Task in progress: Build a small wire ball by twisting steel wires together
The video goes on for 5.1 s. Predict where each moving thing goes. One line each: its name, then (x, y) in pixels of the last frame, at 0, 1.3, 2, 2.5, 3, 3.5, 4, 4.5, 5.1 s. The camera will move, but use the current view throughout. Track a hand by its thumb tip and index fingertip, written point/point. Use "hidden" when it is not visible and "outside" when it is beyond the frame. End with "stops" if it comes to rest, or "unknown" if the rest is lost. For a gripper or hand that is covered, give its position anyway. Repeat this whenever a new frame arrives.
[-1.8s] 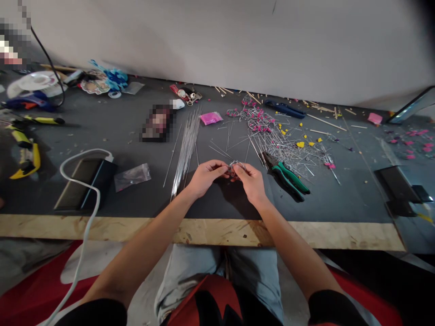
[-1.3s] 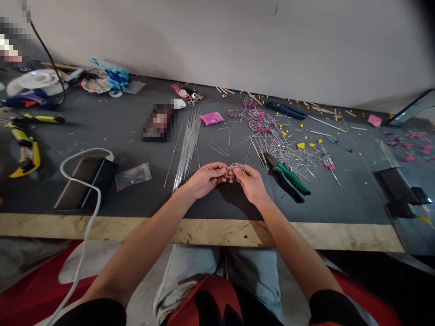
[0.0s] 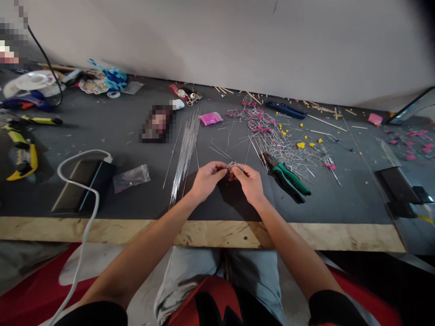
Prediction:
left hand: (228, 170)/(229, 167) (230, 176)/(226, 168) (229, 179)/(229, 171) (227, 181)/(227, 172) (225, 178)/(226, 171) (228, 179)/(224, 170) (228, 177)/(223, 170) (228, 176)/(224, 167) (230, 180)/(228, 171)

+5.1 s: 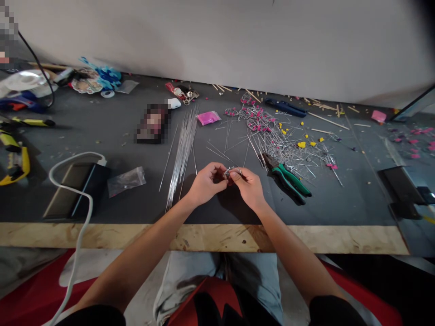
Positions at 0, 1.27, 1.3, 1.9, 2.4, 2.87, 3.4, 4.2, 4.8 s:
small twisted steel wire ball frame: (230, 172) (232, 173) (232, 173) (231, 172) (232, 170) (230, 171) (231, 172) (235, 184) (234, 222)
left hand: (228, 182)/(226, 173) (225, 181)/(226, 182) (225, 181)/(227, 182) (225, 177)/(227, 173) (228, 177)/(226, 169) (227, 177)/(227, 185) (226, 175)/(228, 185) (226, 182)/(227, 183) (232, 221)/(234, 218)
right hand: (231, 174)/(228, 174) (231, 175)/(233, 181) (231, 174)/(233, 181) (232, 173)/(231, 178) (235, 171)/(231, 172) (233, 172)/(230, 174) (233, 173)/(229, 175) (280, 189)/(285, 176) (284, 181)/(284, 180)

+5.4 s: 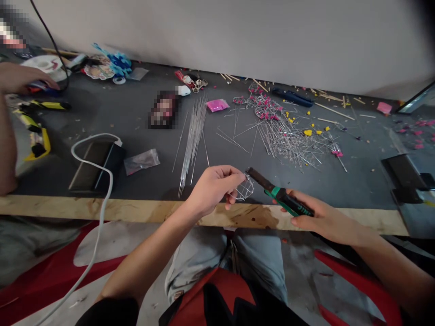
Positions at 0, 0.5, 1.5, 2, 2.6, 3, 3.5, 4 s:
green-handled pliers: (279, 195) (280, 198) (282, 199) (283, 198) (285, 203) (282, 205) (279, 209) (280, 202)
left hand: (245, 175)/(243, 182) (244, 177)/(239, 184) (247, 180)/(247, 180) (247, 172)/(246, 178) (246, 172)/(246, 173) (244, 173)/(246, 173) stops
right hand: (289, 218)/(276, 193) (294, 221)/(282, 212) (293, 217)/(284, 208) (292, 217)/(289, 214) (293, 225)/(282, 214) unknown

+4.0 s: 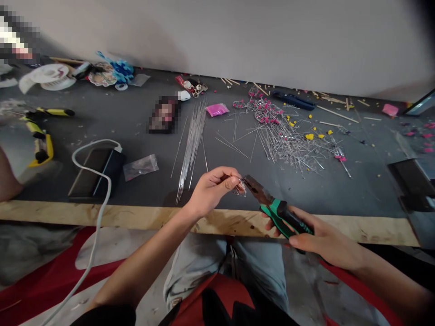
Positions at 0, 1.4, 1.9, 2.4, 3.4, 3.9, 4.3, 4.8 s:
small twisted steel wire ball frame: (241, 187) (235, 189) (233, 192) (228, 187) (252, 162) (243, 162) stops
green-handled pliers: (277, 212) (275, 230) (275, 234) (279, 218) (282, 170) stops
left hand: (237, 179)/(239, 179) (234, 209)/(242, 208) (226, 200)/(226, 196) (230, 190)/(231, 183) (247, 165)/(250, 164) (243, 168)/(247, 167) (240, 169)/(245, 166) (237, 169)/(242, 166)
right hand: (287, 238)/(268, 215) (288, 258)/(270, 232) (294, 273)/(270, 239) (293, 248)/(275, 221) (275, 165)/(277, 161) (243, 157)/(246, 164) (244, 162)/(248, 168) (243, 163)/(245, 170)

